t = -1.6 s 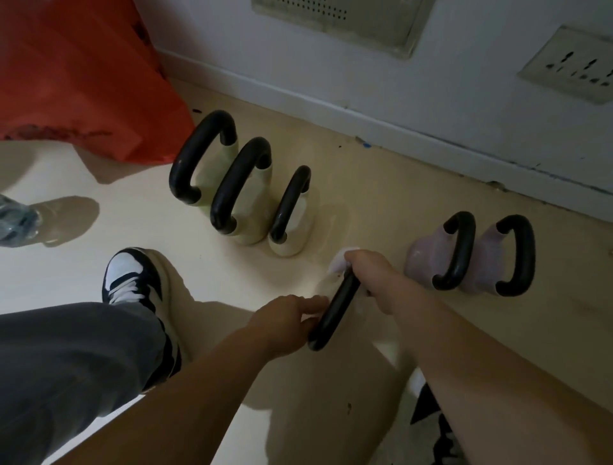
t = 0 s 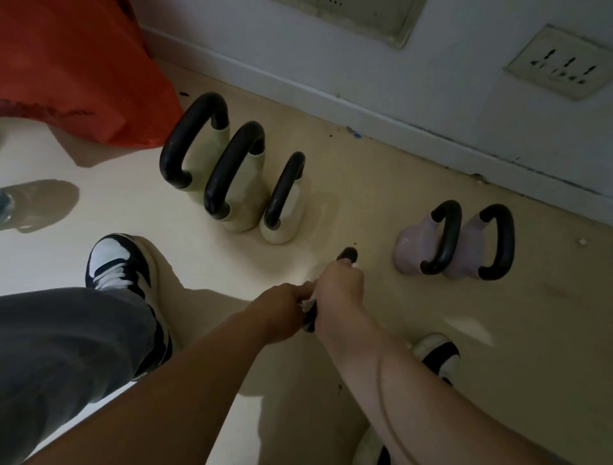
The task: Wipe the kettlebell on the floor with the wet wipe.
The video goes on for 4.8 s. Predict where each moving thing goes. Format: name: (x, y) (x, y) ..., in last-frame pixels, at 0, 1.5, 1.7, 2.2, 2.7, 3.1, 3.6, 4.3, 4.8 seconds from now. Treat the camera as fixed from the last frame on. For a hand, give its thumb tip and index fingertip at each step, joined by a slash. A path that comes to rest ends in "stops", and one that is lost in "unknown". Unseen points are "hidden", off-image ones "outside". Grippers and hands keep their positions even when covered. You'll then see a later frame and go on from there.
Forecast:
white wet wipe: (308, 303) (328, 246) (338, 247) (323, 289) (347, 330) (306, 318) (317, 327) (298, 264) (333, 279)
small cream kettlebell with black handle: (328, 286) (323, 294) (326, 290) (331, 297) (331, 297) (325, 303) (345, 283) (328, 291) (333, 283)
left hand: (299, 305)/(316, 291) (283, 302)/(289, 275) (285, 296)/(291, 274) (265, 323)/(271, 296) (268, 335)/(273, 304) (272, 325)/(276, 301) (299, 263)/(310, 299) (288, 265)/(288, 279) (346, 248)/(353, 270)
right hand: (337, 258)/(326, 266) (334, 248)/(327, 253) (342, 246)/(331, 252) (307, 321)/(314, 283) (369, 309)/(353, 303) (333, 297)/(311, 301) (337, 288)/(318, 300) (348, 267)/(331, 281) (340, 254)/(331, 267)

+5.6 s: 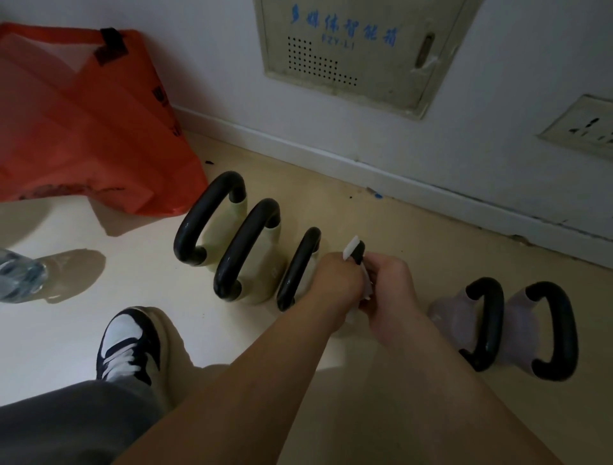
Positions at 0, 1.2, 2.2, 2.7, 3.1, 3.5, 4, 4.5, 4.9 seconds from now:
white wet wipe: (358, 264) (421, 333) (312, 351) (396, 418) (388, 428) (395, 433) (385, 430) (276, 376) (358, 368)
small cream kettlebell with black handle: (355, 280) (344, 290) stops
pink kettlebell with black handle: (467, 324) (467, 322) (366, 402) (368, 407) (364, 397) (366, 406) (389, 419) (365, 423) (374, 397)
left hand: (355, 266)/(363, 267) (418, 317)/(409, 313) (329, 366)/(334, 364) (374, 340)/(392, 368) (351, 389)/(376, 389) (369, 354)/(389, 373) (372, 448)/(374, 413) (284, 393)/(288, 398) (347, 402)/(344, 344)
right hand: (363, 261)/(345, 263) (475, 320)/(477, 330) (391, 373)/(376, 404) (383, 351)/(372, 350) (357, 349)/(356, 338) (371, 353)/(355, 350) (404, 394)/(406, 411) (372, 445)/(395, 414) (380, 390)/(403, 399)

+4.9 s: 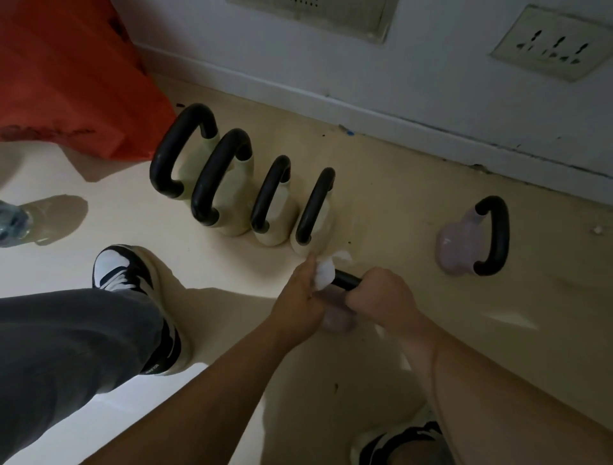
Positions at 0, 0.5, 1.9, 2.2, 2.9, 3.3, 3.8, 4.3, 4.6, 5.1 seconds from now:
white wet wipe: (325, 272) (328, 285) (310, 262) (310, 262) (311, 261) (317, 270) (326, 282) (335, 295) (328, 303) (328, 285)
pink kettlebell with black handle: (341, 299) (335, 305) (335, 296) (339, 312) (330, 297) (334, 308) (339, 290) (338, 303) (348, 310) (336, 287)
left hand: (315, 298)/(313, 254) (316, 292)/(316, 288) (316, 271)/(320, 269) (350, 296)/(351, 275) (327, 274)/(324, 268) (336, 284)/(341, 276) (330, 265)/(321, 253) (325, 305)/(325, 293) (330, 314)/(324, 303) (337, 283)/(332, 286)
right hand: (345, 290)/(363, 294) (332, 304)/(353, 308) (353, 296)/(358, 296) (345, 292)/(352, 291) (346, 291)/(354, 290) (337, 288)/(351, 293) (357, 289)/(363, 294) (327, 306)/(338, 301) (341, 314)/(361, 292) (337, 267)/(331, 263)

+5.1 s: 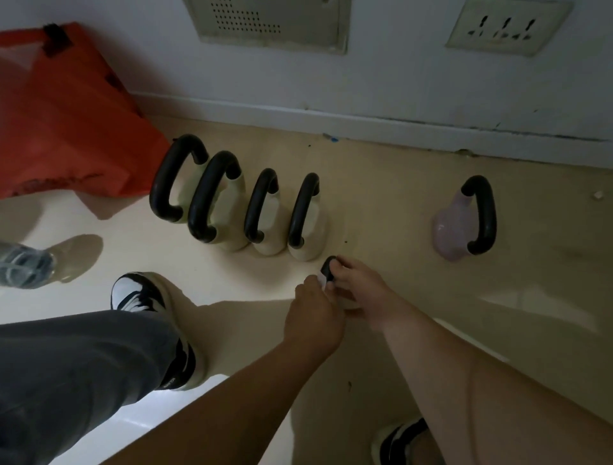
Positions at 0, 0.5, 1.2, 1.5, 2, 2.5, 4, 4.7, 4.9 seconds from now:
white wet wipe: (322, 282) (335, 294) (337, 272) (316, 251) (316, 262) (319, 246) (306, 249) (305, 261) (306, 249)
pink kettlebell with black handle: (330, 283) (333, 279) hidden hidden hidden (323, 302) (304, 306) (293, 291) (308, 305)
left hand: (329, 279)/(327, 283) (313, 324)/(328, 280) (333, 294)/(338, 256) (333, 284)/(330, 261) (321, 311)/(328, 264) (331, 280)/(330, 254) (294, 290)/(309, 293) (297, 301)/(308, 296) (298, 301)/(307, 296)
right hand: (329, 264)/(324, 261) (359, 259)/(334, 269) (365, 254)/(340, 273) (359, 247)/(332, 270) (354, 248)/(332, 269) (359, 244)/(333, 266) (304, 249)/(318, 239) (287, 285)/(319, 259) (298, 255)/(301, 261)

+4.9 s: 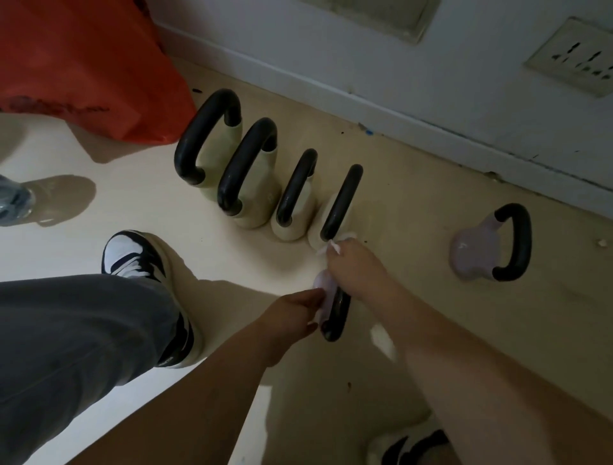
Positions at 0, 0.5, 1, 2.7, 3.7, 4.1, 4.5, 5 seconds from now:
white wet wipe: (337, 244) (335, 265) (328, 270) (385, 285) (310, 298) (322, 271) (360, 242) (368, 218)
pink kettlebell with black handle: (331, 303) (332, 300) (333, 298) (333, 298) (329, 282) (333, 297) (366, 265) (371, 237)
left hand: (324, 298)/(331, 293) (313, 309)/(326, 305) (300, 314)/(315, 311) (306, 319)/(315, 316) (305, 324)/(312, 329) (312, 295)/(326, 294) (358, 275)/(370, 282) (355, 255)/(368, 248)
right hand: (330, 249)/(327, 255) (315, 292)/(343, 261) (352, 256)/(328, 264) (370, 296)/(385, 276) (338, 284)/(328, 277) (351, 265)/(330, 269) (387, 232)/(363, 240) (385, 204)/(367, 216)

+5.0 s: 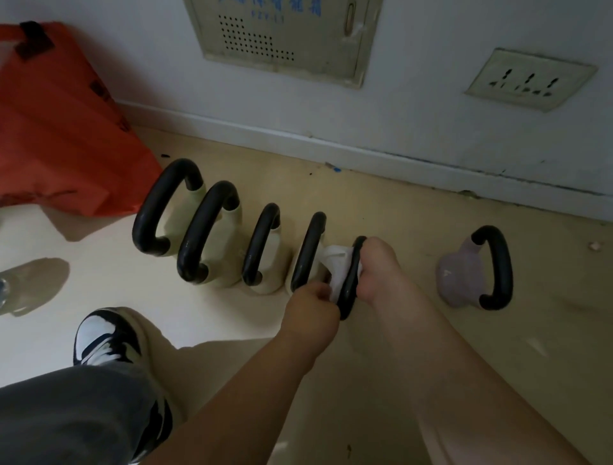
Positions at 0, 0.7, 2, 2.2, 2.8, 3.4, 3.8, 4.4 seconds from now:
white wet wipe: (337, 265) (336, 271) (423, 337) (415, 328) (358, 337) (368, 386) (402, 427) (367, 455)
pink kettlebell with black handle: (350, 278) (355, 259) (349, 267) stops
pink kettlebell with black handle: (473, 271) (473, 271) (475, 272) (471, 269) (410, 348) (384, 372) (367, 398) (367, 393)
left hand: (324, 310)/(339, 299) (323, 320)/(339, 304) (427, 311)/(409, 300) (419, 307)/(403, 294) (366, 342)/(359, 336) (393, 389)/(397, 386) (379, 363)/(394, 373) (388, 448)/(385, 405)
right hand: (355, 245)/(340, 259) (361, 257)/(353, 253) (486, 288)/(497, 295) (480, 272)/(486, 282) (405, 355)/(407, 368) (397, 354)/(400, 343) (388, 347)/(387, 335) (382, 352)/(386, 355)

